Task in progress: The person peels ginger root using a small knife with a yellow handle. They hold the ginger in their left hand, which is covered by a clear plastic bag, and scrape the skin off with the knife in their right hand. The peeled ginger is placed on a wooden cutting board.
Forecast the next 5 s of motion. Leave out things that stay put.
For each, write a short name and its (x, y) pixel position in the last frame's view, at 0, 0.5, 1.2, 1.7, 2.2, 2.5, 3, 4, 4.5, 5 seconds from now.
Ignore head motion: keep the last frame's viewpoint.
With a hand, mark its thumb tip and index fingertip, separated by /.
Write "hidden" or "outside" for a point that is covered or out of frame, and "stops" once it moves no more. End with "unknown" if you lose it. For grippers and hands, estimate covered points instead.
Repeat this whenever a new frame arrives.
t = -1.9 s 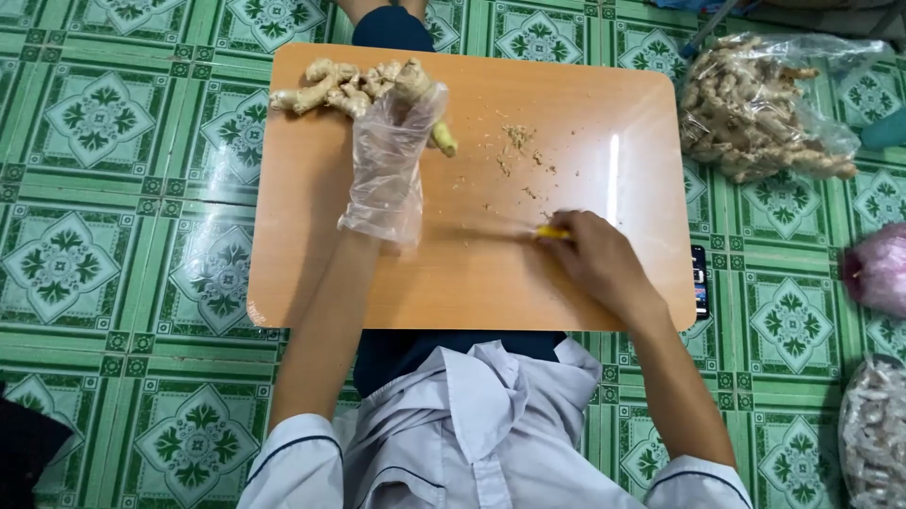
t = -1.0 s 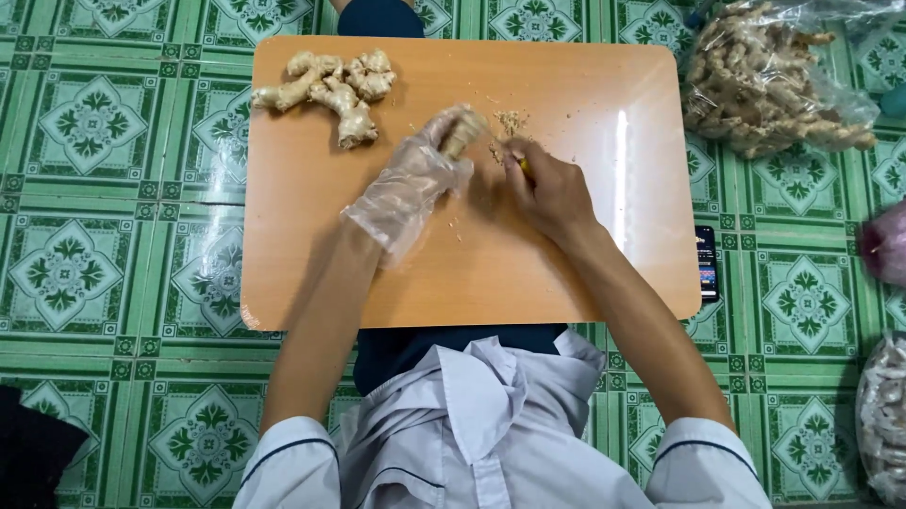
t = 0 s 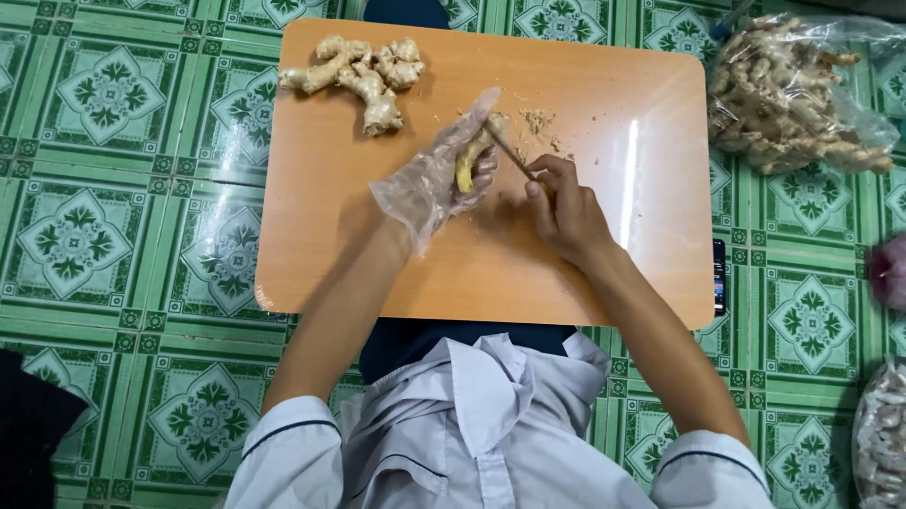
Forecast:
partly peeled ginger piece: (474, 150) (465, 164) (468, 176) (464, 183) (464, 184) (466, 178) (467, 182) stops
small knife with yellow handle: (531, 175) (508, 199) (508, 203) (499, 198) (503, 205) (496, 208) (494, 211) (502, 184) (505, 187) (502, 210)
left hand: (484, 107)/(505, 131) (474, 115)/(502, 127) (483, 140)/(500, 131) (477, 139)/(496, 126) (487, 136)/(486, 162) (472, 142)/(486, 135) (480, 137)/(490, 143) (476, 145)/(494, 153) (473, 145)/(493, 143) (476, 157)/(489, 159)
right hand: (535, 183)/(535, 166) (508, 200)/(514, 193) (506, 204)/(513, 200) (501, 200)/(506, 198) (502, 201)/(506, 199) (495, 204)/(503, 210) (494, 205)/(500, 208) (498, 187)/(505, 189) (499, 190)/(510, 195) (491, 206)/(500, 207)

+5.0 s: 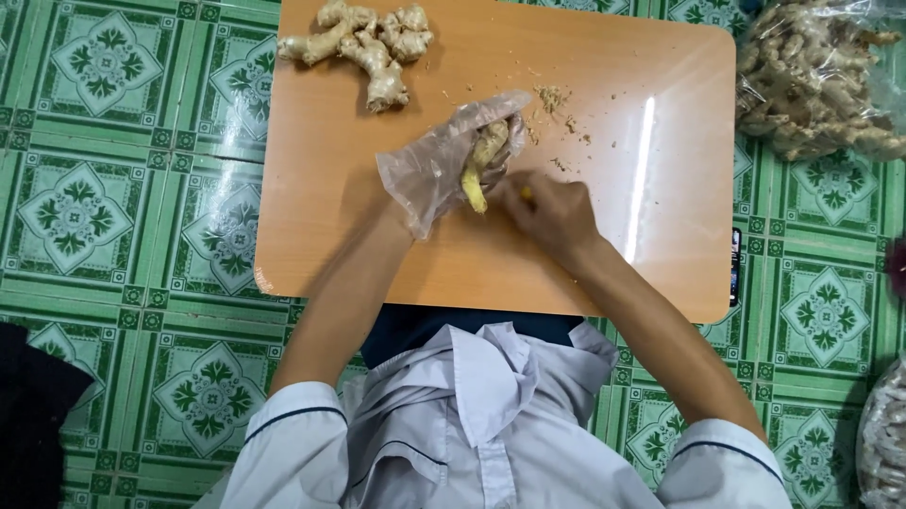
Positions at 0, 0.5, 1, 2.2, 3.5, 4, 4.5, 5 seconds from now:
partly peeled ginger piece: (481, 161) (483, 155) (482, 155) (485, 156) (484, 155) (482, 159) (482, 159) (464, 139)
small knife with yellow handle: (514, 187) (514, 182) (518, 165) (511, 189) (507, 187) (520, 168) (524, 178) (574, 148)
left hand: (488, 129)/(502, 132) (488, 117)/(506, 98) (498, 104)/(515, 100) (513, 96)/(516, 93) (512, 100)/(523, 116) (510, 109)/(510, 112) (519, 104)/(519, 114) (464, 67)/(482, 49)
right hand: (502, 183)/(511, 183) (509, 175)/(515, 180) (519, 168)/(528, 170) (514, 182)/(523, 195) (512, 188)/(520, 193) (519, 173)/(527, 174) (515, 182)/(532, 190) (581, 155)/(587, 156)

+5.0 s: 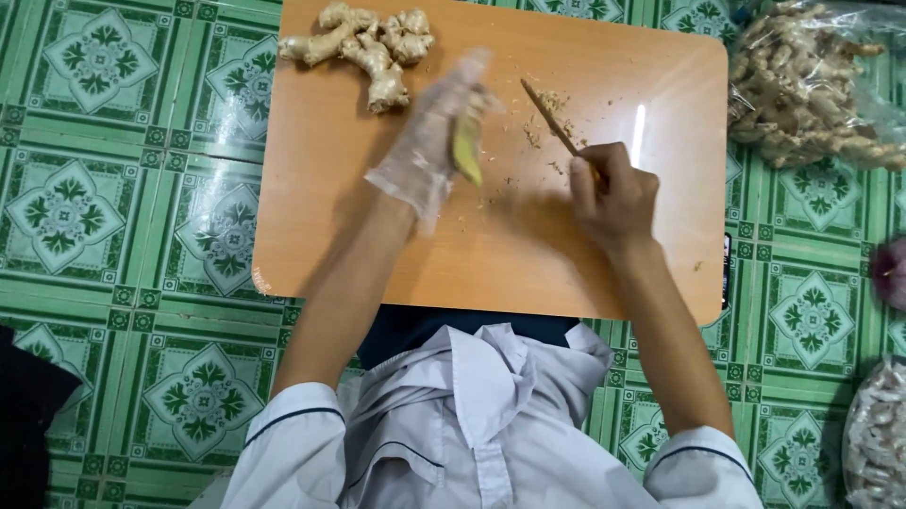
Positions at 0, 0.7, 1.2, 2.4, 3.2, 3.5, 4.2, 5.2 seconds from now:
partly peeled ginger piece: (467, 141) (432, 111) (433, 109) (462, 106) (434, 96) (425, 97) (450, 88) (484, 121)
small knife with yellow handle: (575, 153) (544, 217) (544, 217) (587, 195) (561, 196) (561, 196) (561, 196) (628, 195)
left hand: (470, 70)/(486, 53) (413, 42)/(434, 65) (416, 43)/(428, 58) (455, 39)/(469, 55) (404, 17)/(425, 41) (397, 18)/(419, 46) (436, 38)/(432, 26) (514, 129)/(515, 138)
right hand: (581, 160)/(587, 161) (828, 248)/(824, 236) (710, 264)/(735, 248) (596, 212)/(604, 200) (698, 262)/(734, 247) (697, 259)/(730, 239) (831, 232)/(854, 216) (661, 211)/(654, 196)

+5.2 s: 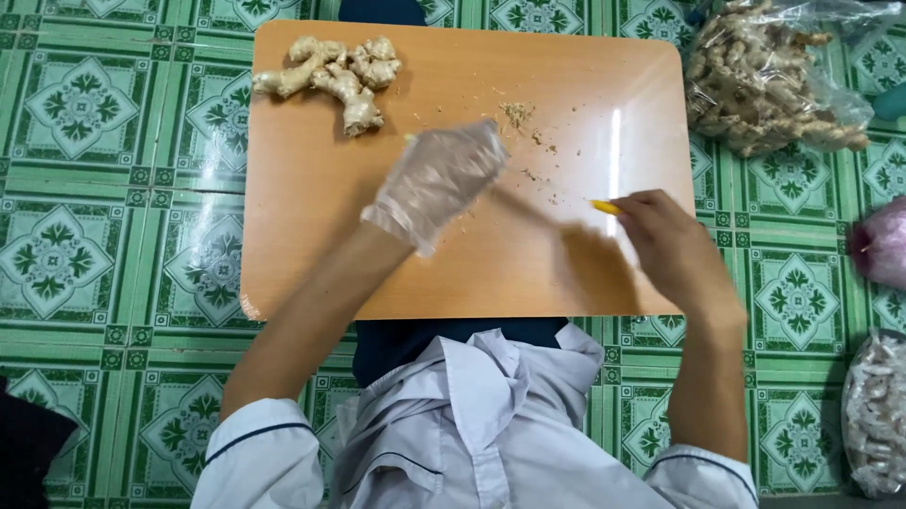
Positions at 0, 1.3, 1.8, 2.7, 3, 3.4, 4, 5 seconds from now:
partly peeled ginger piece: (446, 144) (490, 123) (479, 146) (489, 137) (486, 137) (483, 138) (487, 133) (483, 140)
small knife with yellow handle: (592, 202) (524, 133) (503, 147) (507, 144) (505, 147) (506, 144) (499, 159) (504, 147)
left hand: (475, 150)/(477, 158) (472, 99)/(462, 126) (477, 103)/(495, 98) (499, 172)/(500, 157) (498, 171)/(503, 147) (475, 177)/(466, 143) (493, 175)/(497, 150) (489, 174)/(491, 153)
right hand: (622, 215)/(614, 202) (487, 157)/(501, 156) (490, 162)/(486, 178) (511, 157)/(520, 160) (510, 158)/(519, 166) (513, 156)/(522, 169) (504, 166)/(511, 176) (504, 157)/(516, 173)

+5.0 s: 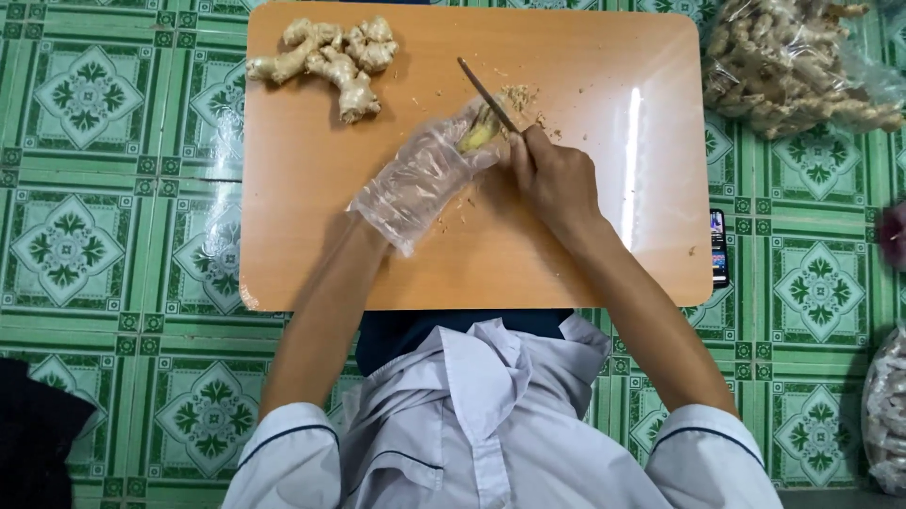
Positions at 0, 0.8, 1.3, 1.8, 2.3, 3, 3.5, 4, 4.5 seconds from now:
left hand: (492, 162)/(495, 138) (496, 161)/(504, 122) (492, 160)/(489, 118) (498, 153)/(499, 121) (487, 159)/(493, 112) (498, 140)/(501, 96) (490, 145)/(484, 103) (502, 139)/(504, 98) (496, 144)/(482, 94)

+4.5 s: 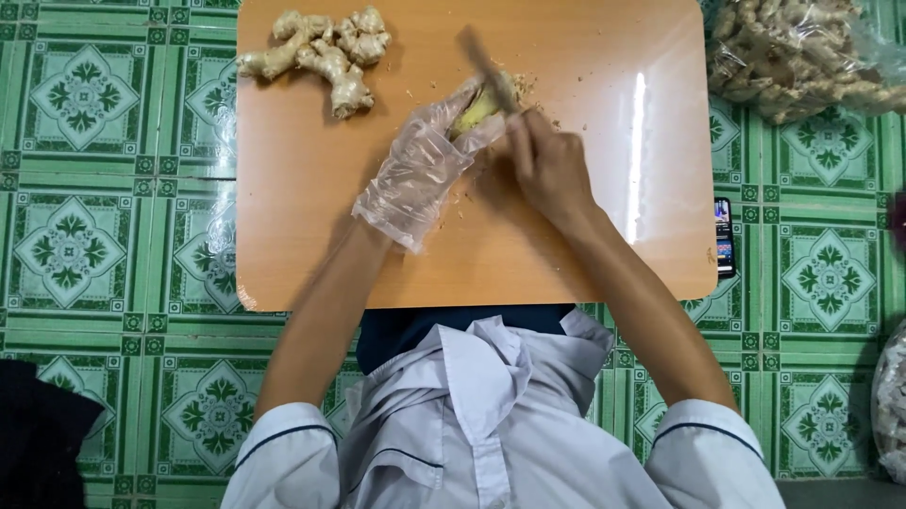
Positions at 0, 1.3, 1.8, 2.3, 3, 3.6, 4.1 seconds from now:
partly peeled ginger piece: (484, 105) (488, 96) (488, 96) (486, 96) (489, 92) stops
small knife with yellow handle: (511, 107) (503, 118) (514, 101) (525, 98) (504, 120) (518, 107) (498, 126)
left hand: (497, 138)/(484, 88) (504, 134)/(498, 72) (497, 128)/(501, 78) (495, 125)/(498, 79) (491, 117)/(509, 77) stops
right hand: (514, 123)/(514, 144) (520, 141)/(515, 154) (522, 126)/(516, 135) (526, 112)/(522, 136) (512, 137)/(509, 144) (520, 122)/(516, 138) (507, 138)/(510, 152)

